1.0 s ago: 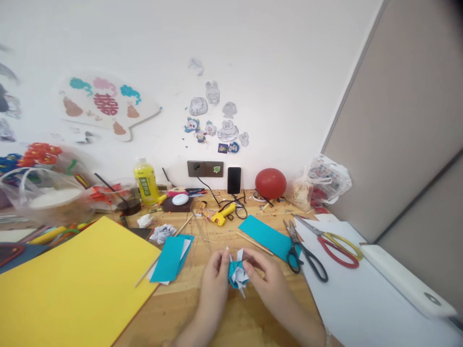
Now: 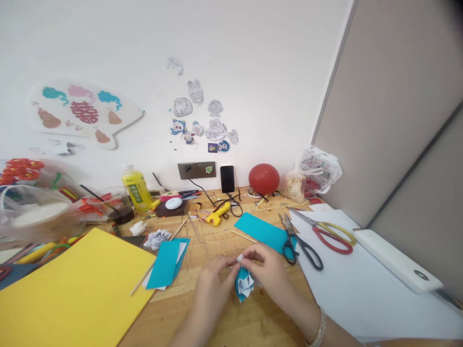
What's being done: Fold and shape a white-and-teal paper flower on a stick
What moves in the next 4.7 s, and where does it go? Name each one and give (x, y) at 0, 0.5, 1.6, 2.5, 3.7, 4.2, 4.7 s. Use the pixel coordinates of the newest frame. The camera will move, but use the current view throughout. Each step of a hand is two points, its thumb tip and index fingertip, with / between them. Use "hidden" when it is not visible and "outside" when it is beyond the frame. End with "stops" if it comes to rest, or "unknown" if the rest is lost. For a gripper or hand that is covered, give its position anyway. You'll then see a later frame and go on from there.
white-and-teal paper flower: (244, 282) (243, 288) (243, 293) (243, 292) (236, 288) (236, 287) (237, 283)
left hand: (237, 263)/(240, 264) (241, 266)/(239, 272) (239, 273)/(240, 281) (236, 262)/(240, 272) (234, 258)/(232, 272) (234, 257)/(233, 271) (235, 256)/(236, 268)
right hand: (242, 260)/(241, 260) (238, 264)/(243, 264) (239, 274)/(242, 273) (242, 272)/(239, 272) (242, 273)/(241, 289) (241, 272)/(239, 288) (244, 273)/(233, 275)

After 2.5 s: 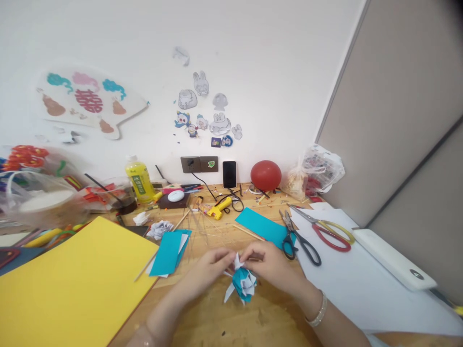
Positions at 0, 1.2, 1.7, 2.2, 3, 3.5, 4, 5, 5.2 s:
white-and-teal paper flower: (243, 282) (236, 279) (236, 278) (237, 274) (236, 275) (238, 276) (235, 279) (234, 263) (239, 260)
left hand: (237, 254)/(240, 264) (235, 251)/(232, 264) (234, 250)/(233, 263) (236, 249)/(236, 261) (235, 248)/(236, 261) (236, 249)/(236, 263) (236, 251)/(237, 264) (229, 242)/(228, 251) (231, 245)/(232, 250)
right hand: (242, 264)/(239, 264) (242, 265)/(241, 280) (241, 264)/(239, 278) (244, 265)/(234, 267) (244, 265)/(233, 263) (245, 266)/(235, 265) (245, 273)/(233, 271) (246, 261)/(238, 250) (251, 246)/(249, 235)

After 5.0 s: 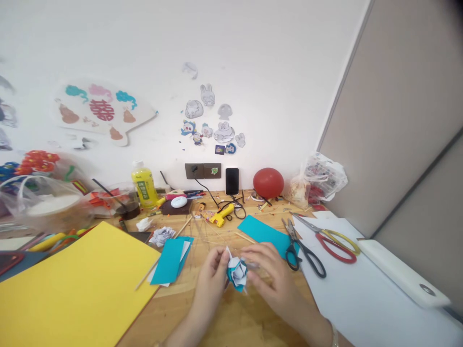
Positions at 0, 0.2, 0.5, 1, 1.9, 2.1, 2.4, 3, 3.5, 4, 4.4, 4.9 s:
white-and-teal paper flower: (237, 272) (243, 269) (249, 278) (246, 282) (247, 276) (246, 277) (247, 277) (247, 270) (248, 269) (252, 278) (248, 287) (248, 286)
left hand: (232, 250)/(232, 260) (235, 253)/(235, 259) (244, 263)/(245, 265) (244, 268)/(247, 263) (242, 268)/(246, 275) (242, 270)/(247, 275) (240, 272)/(248, 270) (238, 276)/(246, 278) (238, 286)/(252, 282) (241, 288)/(255, 285) (242, 284)/(249, 283) (247, 282)/(249, 276)
right hand: (250, 271)/(242, 259) (255, 255)/(253, 244) (253, 259)/(251, 254) (248, 265)/(246, 263) (248, 264)/(249, 265) (248, 263)/(249, 265) (247, 266)/(245, 270) (251, 272)/(248, 273) (258, 275)/(249, 277) (259, 282)/(252, 281) (255, 282)/(251, 285) (251, 273)/(252, 276)

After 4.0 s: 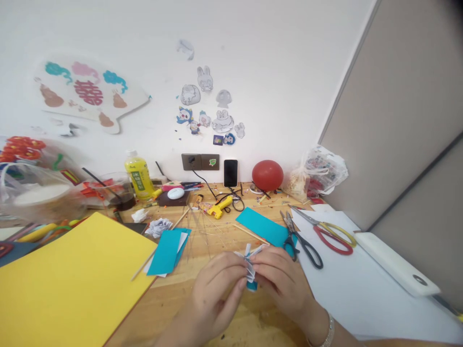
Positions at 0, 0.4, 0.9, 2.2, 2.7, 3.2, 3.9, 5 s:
white-and-teal paper flower: (250, 270) (246, 279) (246, 277) (246, 279) (244, 274) (246, 283) (245, 290) (239, 270)
left hand: (238, 279)/(252, 277) (240, 275)/(246, 274) (244, 273)/(246, 268) (246, 263)/(240, 263) (244, 262)/(243, 268) (243, 270)/(245, 269) (243, 275)/(241, 276) (238, 248)/(245, 259)
right hand: (257, 274)/(250, 272) (252, 274)/(249, 277) (249, 265)/(250, 268) (243, 263)/(250, 261) (243, 262)/(243, 263) (244, 269)/(246, 266) (243, 275)/(247, 273) (242, 255)/(247, 253)

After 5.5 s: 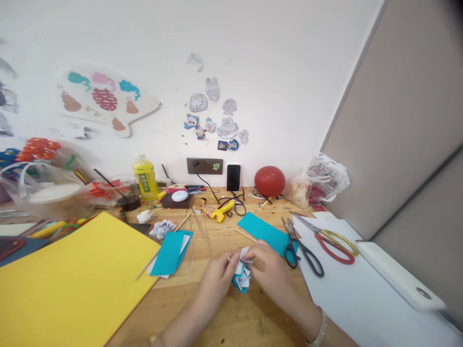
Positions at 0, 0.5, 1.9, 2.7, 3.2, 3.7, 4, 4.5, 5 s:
white-and-teal paper flower: (242, 274) (245, 264) (236, 264) (238, 275) (232, 271) (228, 271) (226, 271) (230, 270) (238, 266)
left hand: (242, 253)/(247, 263) (244, 282)/(246, 242) (237, 271)/(241, 248) (234, 247)/(250, 255) (225, 243)/(241, 243) (225, 248)/(240, 243) (222, 246)/(237, 241) (224, 243)/(238, 241) (236, 253)/(244, 257)
right hand: (246, 259)/(241, 265) (246, 248)/(247, 254) (249, 257)/(243, 260) (248, 261)/(237, 261) (245, 267)/(235, 266) (248, 269)/(239, 255) (240, 287)/(232, 260) (231, 294)/(230, 256) (243, 271)/(239, 259)

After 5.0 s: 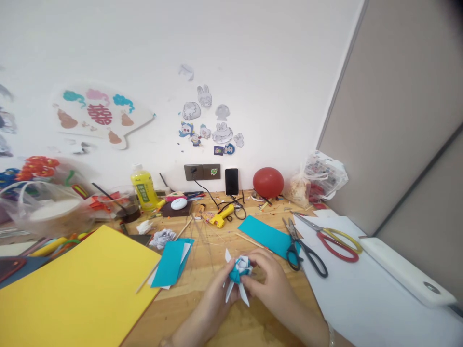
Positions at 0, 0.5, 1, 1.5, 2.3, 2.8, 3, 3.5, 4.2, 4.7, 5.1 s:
white-and-teal paper flower: (239, 272) (233, 264) (245, 273) (243, 283) (245, 275) (246, 274) (245, 280) (249, 301) (250, 305) (252, 307) (248, 306)
left hand: (236, 259)/(246, 263) (230, 254)/(234, 252) (238, 265)/(240, 254) (244, 265)/(243, 260) (242, 267)/(246, 259) (239, 266)/(244, 260) (239, 267)/(243, 262) (245, 285)/(240, 282) (245, 289)/(246, 291) (245, 291)/(249, 291) (240, 292)/(247, 289)
right hand: (245, 277)/(240, 265) (247, 266)/(247, 247) (252, 258)/(249, 256) (246, 264)/(241, 259) (247, 261)/(244, 260) (246, 263)/(244, 267) (246, 265)/(247, 270) (245, 284)/(246, 279) (247, 287)/(245, 285) (251, 287)/(249, 288) (251, 287)/(246, 291)

